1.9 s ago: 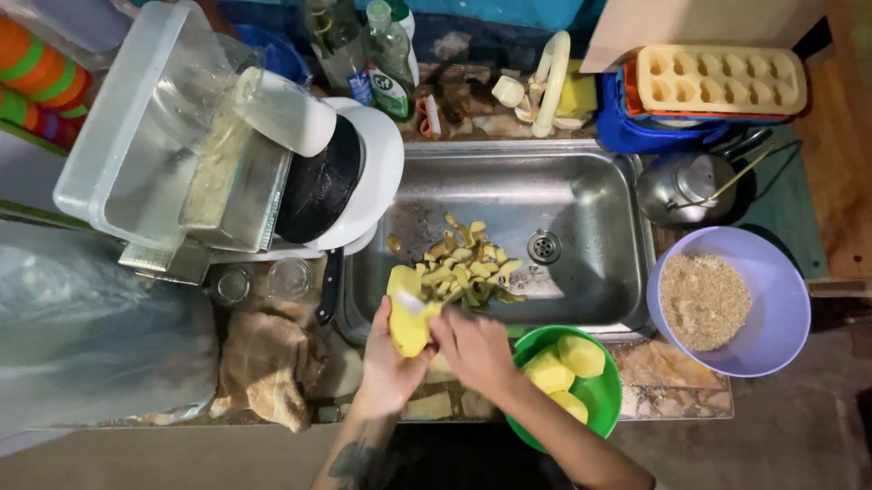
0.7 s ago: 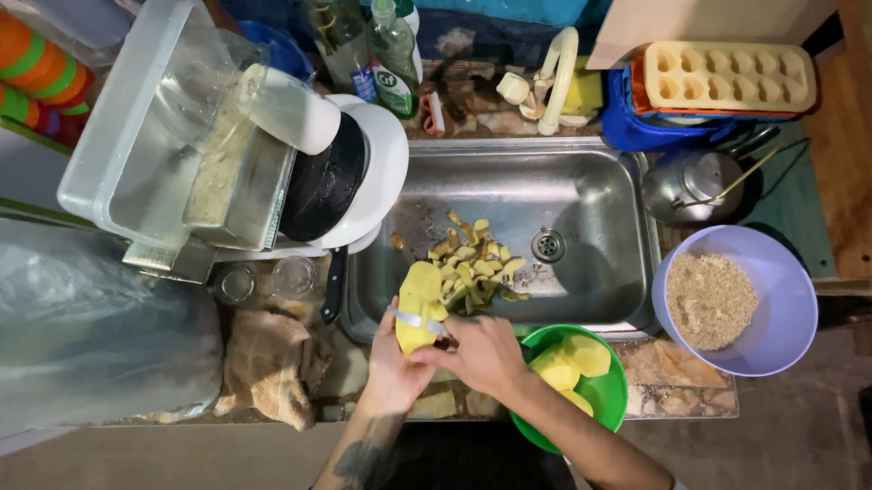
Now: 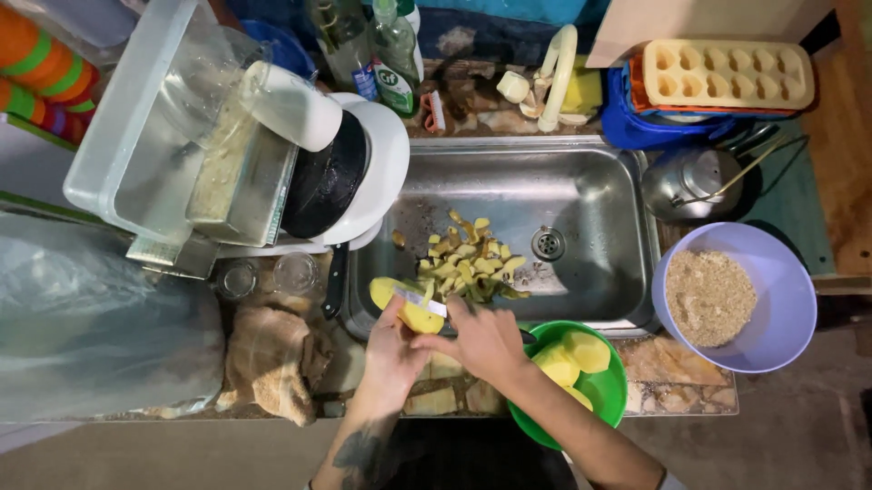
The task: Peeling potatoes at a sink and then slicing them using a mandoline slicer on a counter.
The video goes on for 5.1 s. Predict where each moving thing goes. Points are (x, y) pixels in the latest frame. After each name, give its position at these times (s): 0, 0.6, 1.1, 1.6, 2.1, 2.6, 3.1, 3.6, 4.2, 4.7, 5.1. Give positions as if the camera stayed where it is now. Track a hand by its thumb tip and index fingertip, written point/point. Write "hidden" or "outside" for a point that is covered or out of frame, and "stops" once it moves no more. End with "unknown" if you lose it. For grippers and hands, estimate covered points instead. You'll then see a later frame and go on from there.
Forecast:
long peeled potato: (406, 305) (402, 310) (391, 309) (385, 298) (543, 380) (531, 373) (540, 372) stops
black-handled knife: (436, 308) (433, 325) (467, 291) (499, 259) (595, 282) (577, 292) (489, 242) (482, 169) (513, 131) (516, 130) (464, 105)
cream faucet knob: (512, 86) (512, 86) (512, 86) (512, 86) (512, 86) (512, 86) (512, 86) (525, 48) (523, 39) stops
left hand: (396, 296)/(415, 289) (390, 298)/(411, 293) (390, 299)/(401, 292) (398, 299)/(391, 283) (521, 387)/(544, 351) (546, 366)/(539, 322) (461, 277)/(458, 273) (467, 177)/(470, 167) (489, 131)/(492, 129) (489, 128)/(492, 125) (412, 110)/(421, 105)
right hand: (415, 349)/(454, 300) (420, 339)/(452, 333) (460, 289)/(488, 279) (493, 276)/(509, 274) (585, 301)/(597, 303) (576, 294)/(562, 295) (522, 113)/(536, 110) (519, 63)/(521, 40) (525, 145)/(529, 136) (537, 136)/(534, 135) (530, 137)/(533, 128)

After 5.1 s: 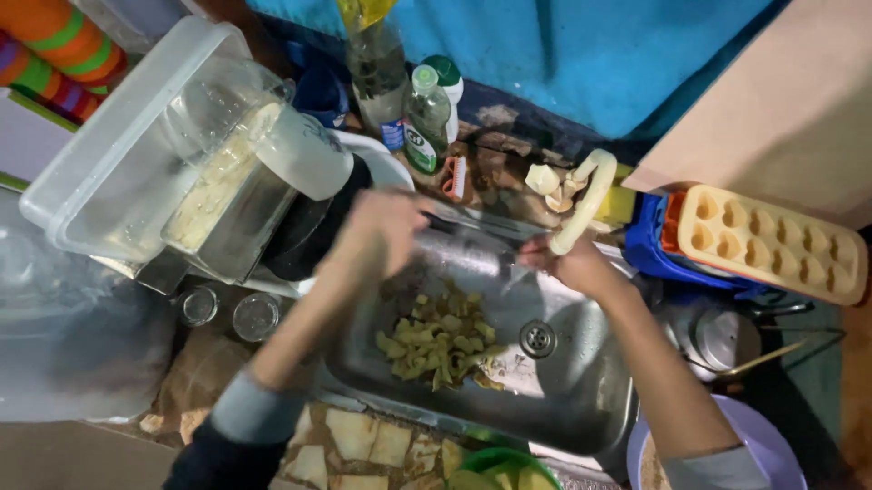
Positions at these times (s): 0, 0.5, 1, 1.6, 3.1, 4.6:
beige dish towel: (202, 381) (202, 381) (202, 381) (183, 440) outside outside
left hand: (406, 223)/(418, 219) (310, 52)/(311, 47) (401, 281)/(397, 261) (169, 486)/(155, 478) outside outside
right hand: (528, 265)/(533, 256) (531, 187)/(536, 184) (510, 290)/(501, 304) outside outside outside

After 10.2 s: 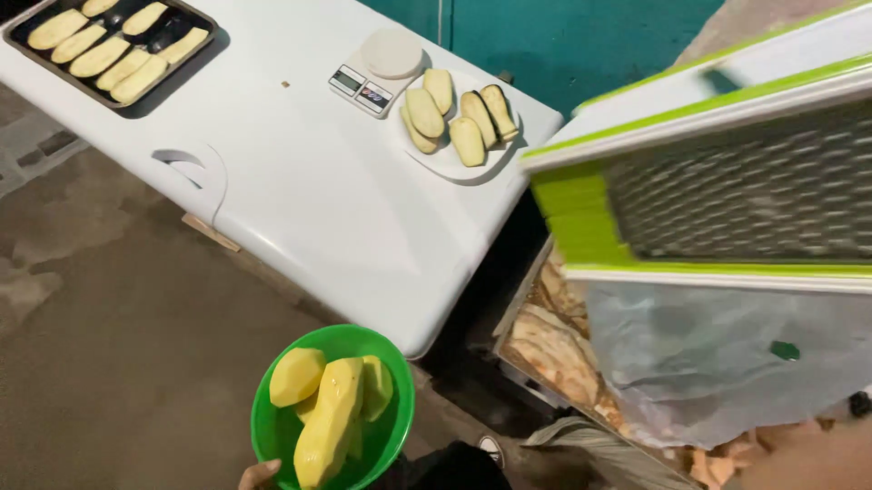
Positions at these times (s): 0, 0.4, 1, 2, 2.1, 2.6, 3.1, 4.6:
long peeled potato: hidden hidden (233, 229) (251, 178) (254, 179) (254, 191) stops
green plastic bowl: hidden hidden (216, 198) (223, 134) (227, 136) (231, 151) (205, 55) (205, 55)
green and white mandoline slicer: hidden (482, 224) (423, 276) (397, 258) (398, 265) (403, 278) (378, 241) (366, 227)
white plate of eggplant slices: (459, 125) (459, 125) (459, 125) (459, 125) (459, 125) (459, 125) (459, 125) (398, 40)

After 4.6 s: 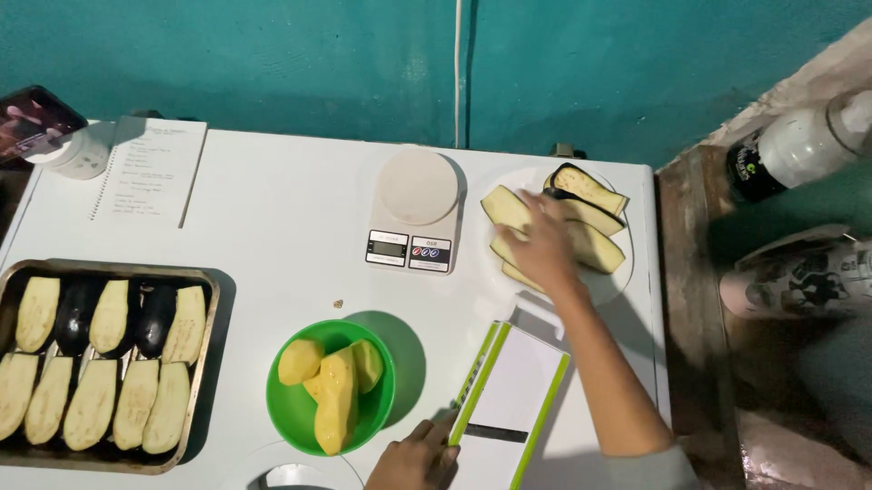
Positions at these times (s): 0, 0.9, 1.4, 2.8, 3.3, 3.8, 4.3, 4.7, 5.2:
long peeled potato: (335, 402) (359, 384) (361, 395) (526, 378) (475, 368) (467, 380) (481, 402) (486, 392) (493, 430)
green and white mandoline slicer: (508, 402) (511, 375) (510, 377) (478, 371) (484, 354) (480, 357) (476, 368) (476, 373) (474, 375)
left hand: (455, 452)/(448, 407) (379, 414)/(347, 388) (365, 412)/(347, 398) (495, 438)/(468, 353) (459, 293)/(432, 268) (456, 283)/(426, 269) (450, 297)/(419, 280) (443, 305)/(404, 292) (440, 302)/(405, 288)
right hand: (498, 230)/(521, 195) (470, 422)/(557, 349) (532, 410)/(572, 364) (505, 392)/(521, 359) (449, 393)/(466, 362) (449, 385)/(461, 365) (456, 405)/(478, 378) (467, 392)/(480, 374) (469, 433)/(479, 410)

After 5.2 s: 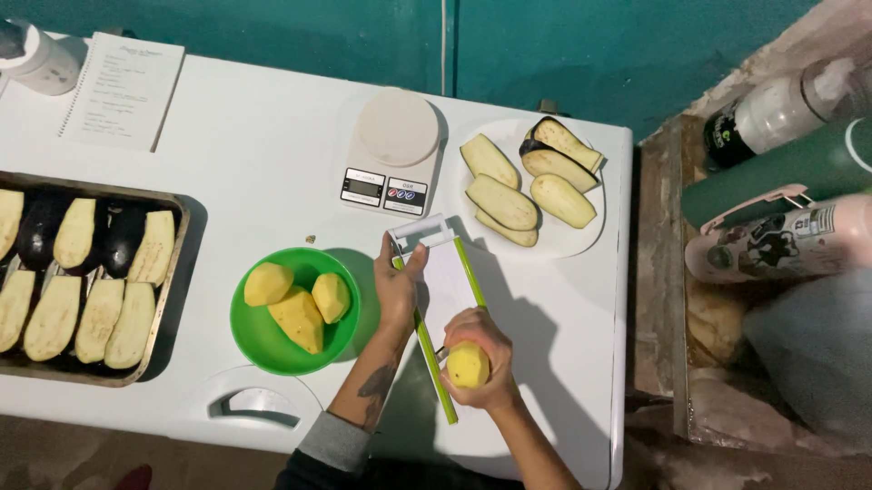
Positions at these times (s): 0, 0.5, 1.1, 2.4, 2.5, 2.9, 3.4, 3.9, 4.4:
long peeled potato: (467, 365) (473, 380) (464, 364) (473, 397) (460, 356) (454, 343) (466, 393) (433, 291) (468, 400)
right hand: (443, 358)/(453, 336) (449, 376)/(457, 356) (441, 366)/(450, 346) (455, 392)/(460, 373) (445, 359)/(450, 336) (437, 341)/(443, 319) (442, 398)/(461, 368) (413, 292)/(421, 279) (450, 394)/(457, 382)

